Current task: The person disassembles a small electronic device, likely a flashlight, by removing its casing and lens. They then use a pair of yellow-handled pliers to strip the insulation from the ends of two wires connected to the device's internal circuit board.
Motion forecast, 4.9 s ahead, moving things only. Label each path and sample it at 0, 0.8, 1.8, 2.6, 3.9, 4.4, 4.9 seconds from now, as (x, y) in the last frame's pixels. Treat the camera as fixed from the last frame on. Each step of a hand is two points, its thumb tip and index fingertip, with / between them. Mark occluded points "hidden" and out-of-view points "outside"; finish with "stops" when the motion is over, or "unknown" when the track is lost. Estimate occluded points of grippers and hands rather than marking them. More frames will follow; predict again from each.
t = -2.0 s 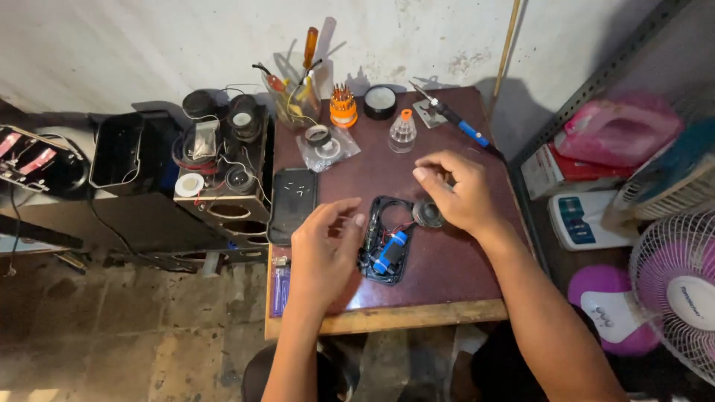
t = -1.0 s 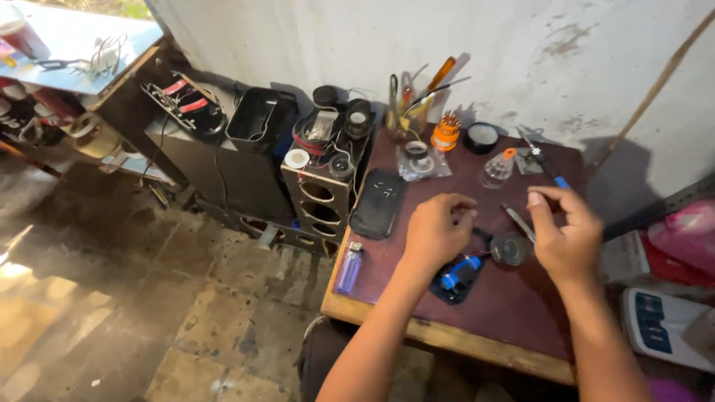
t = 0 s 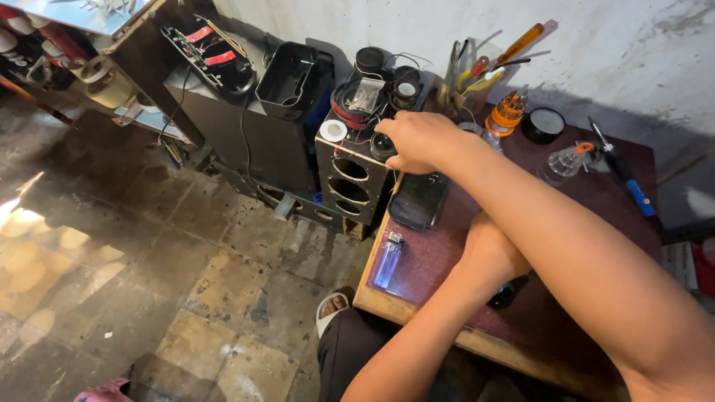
black speaker driver with red wire: (383, 144) (378, 130) (660, 258) (639, 262) (657, 253) (669, 256) outside
metal tweezers: hidden hidden (593, 245) (587, 234) (584, 245) (588, 245) (658, 248)
left hand: (549, 220)/(533, 216) (534, 215)/(527, 213) (527, 190)/(533, 177) (538, 204)/(545, 193) (579, 259)/(595, 234) (581, 275)/(589, 247) (580, 275)/(589, 250)
right hand: (388, 165)/(382, 131) (378, 150)/(377, 111) (642, 267)/(671, 251) (621, 270)/(653, 253) (625, 257)/(683, 246) (637, 257)/(695, 250) outside

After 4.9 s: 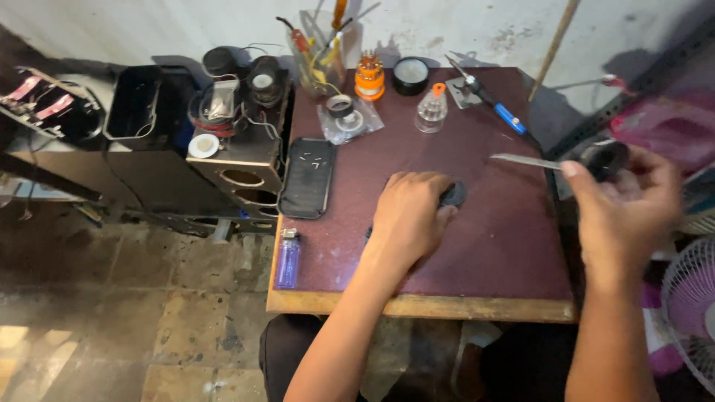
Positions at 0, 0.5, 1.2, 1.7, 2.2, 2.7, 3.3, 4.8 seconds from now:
black speaker driver with red wire: (603, 160) (540, 178) (501, 198) (503, 195) (500, 195) stops
metal tweezers: (532, 161) (474, 164) (390, 139) (334, 129) (340, 137) (373, 146) (376, 147) (436, 110)
left hand: (452, 213)/(455, 186) (456, 171)/(454, 161) (423, 155)/(429, 169) (349, 137)/(367, 169) (362, 138)/(375, 166) (400, 150)/(399, 162) (401, 151)/(400, 164) (355, 142)/(369, 150)
right hand: (573, 162)/(624, 154) (509, 189)/(568, 173) (480, 216)/(526, 188) (481, 202)/(512, 196) (476, 200)/(510, 197) (476, 195)/(482, 178) (445, 219)/(454, 200) (444, 113)/(438, 101)

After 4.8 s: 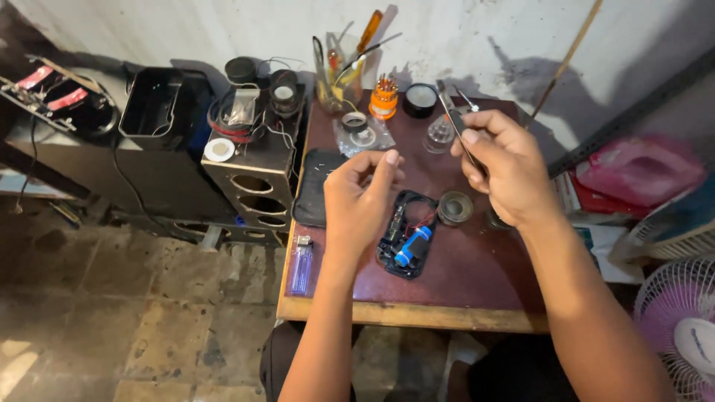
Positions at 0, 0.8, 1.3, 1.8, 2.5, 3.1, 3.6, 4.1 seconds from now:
metal tweezers: (460, 132) (434, 110) (348, 43) (352, 60) hidden hidden hidden hidden
open black device casing with blue battery: (407, 234) (407, 234) (407, 234) (407, 234) (407, 234) (418, 237) (421, 243) (421, 243)
left hand: (392, 154)/(403, 163) (383, 148)/(392, 158) (381, 148)/(389, 161) (380, 148)/(387, 157) (400, 169)/(399, 164) (442, 204)/(431, 179) (449, 198)/(449, 189) (446, 193)/(446, 187)
right hand: (468, 135)/(462, 124) (442, 115)/(430, 125) (380, 35)/(376, 45) (366, 27)/(367, 40) (460, 232)/(455, 187) (467, 226)/(457, 191) (462, 221)/(450, 184) (462, 219)/(450, 181)

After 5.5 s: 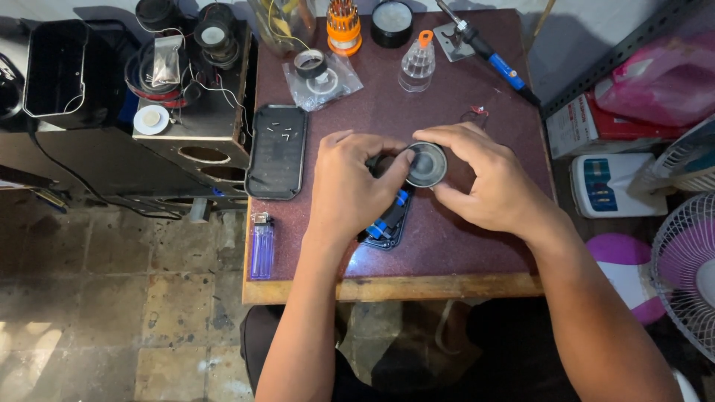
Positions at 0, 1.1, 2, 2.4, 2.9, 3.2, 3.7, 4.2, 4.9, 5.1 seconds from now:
black speaker driver with red wire: (499, 160) (499, 160) (499, 160) (499, 160) (499, 160) (499, 160) (499, 160) (499, 160) (490, 147) (484, 137)
grey speaker driver: (425, 164) (423, 163) (426, 161) (425, 162) (425, 161) (426, 161) (421, 162) (417, 155) stops
left hand: (413, 156)/(409, 147) (413, 162)/(409, 147) (424, 176)/(414, 149) (417, 162)/(410, 153) (412, 163)/(414, 142) (420, 165)/(417, 142) (420, 202)/(420, 128) (432, 187)/(414, 131) (424, 184)/(409, 127) (425, 183)/(409, 125)
right hand: (438, 181)/(418, 136) (436, 176)/(421, 135) (436, 176)/(423, 134) (436, 175)/(422, 136) (436, 176)/(425, 134) (436, 176)/(423, 134) (435, 182)/(427, 133) (489, 155)/(495, 100) (475, 172)/(480, 129) (464, 161)/(479, 113)

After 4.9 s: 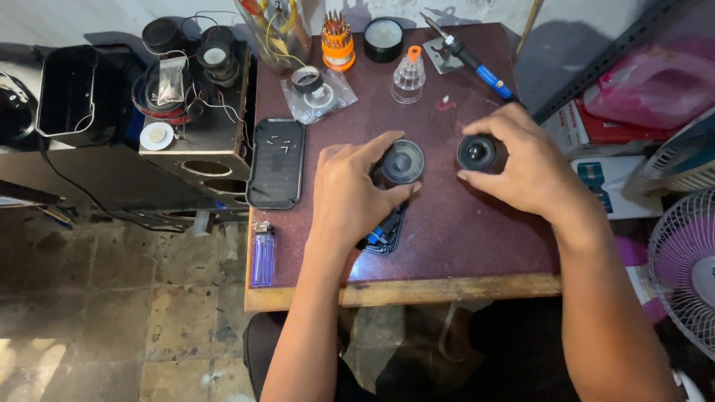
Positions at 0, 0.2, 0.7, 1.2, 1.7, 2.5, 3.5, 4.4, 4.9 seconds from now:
black speaker driver with red wire: (478, 153) (471, 144) (471, 143) (469, 147) (472, 145) (479, 135) (475, 146) stops
left hand: (416, 190)/(400, 136) (416, 189)/(399, 135) (416, 189)/(401, 137) (416, 190)/(402, 138) (418, 190)/(402, 135) (405, 187)/(396, 136) (394, 192)/(391, 136) (396, 195)/(398, 137) (406, 176)/(395, 112)
right hand: (465, 177)/(467, 136) (453, 167)/(464, 122) (448, 166)/(468, 120) (444, 170)/(468, 121) (448, 167)/(468, 119) (488, 131)/(478, 108) (466, 166)/(471, 130) (404, 179)/(410, 153) (420, 158)/(428, 141)

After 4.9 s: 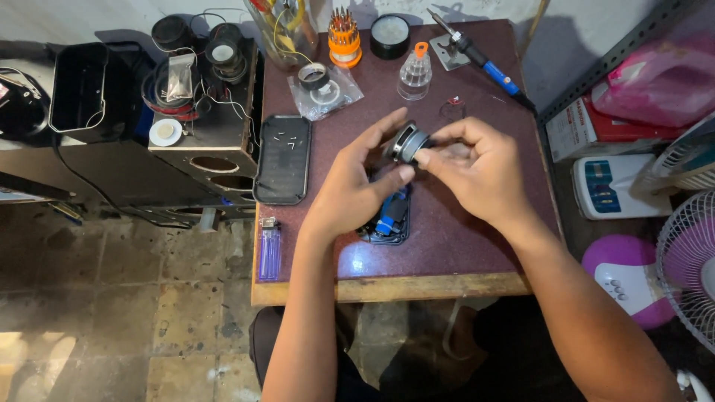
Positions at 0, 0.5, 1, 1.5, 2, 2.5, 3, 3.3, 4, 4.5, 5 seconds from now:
grey speaker driver: (410, 145) (409, 149) (410, 147) (396, 141) (395, 145) (392, 141) (390, 140) (388, 141) stops
left hand: (412, 171)/(402, 107) (414, 157)/(410, 116) (412, 157)/(409, 118) (385, 144)/(395, 108) (387, 149)/(403, 109) (384, 144)/(398, 106) (382, 144)/(395, 107) (380, 146)/(393, 110) (370, 140)/(387, 110) (406, 178)/(404, 111) (404, 168)/(401, 113)
right hand: (426, 153)/(434, 136) (424, 159)/(426, 138) (431, 155)/(429, 138) (402, 162)/(418, 134) (396, 162)/(416, 144) (397, 155)/(412, 136) (398, 151)/(405, 132) (393, 153)/(402, 137) (396, 156)/(407, 127) (397, 152)/(402, 126) (395, 152)/(395, 129)

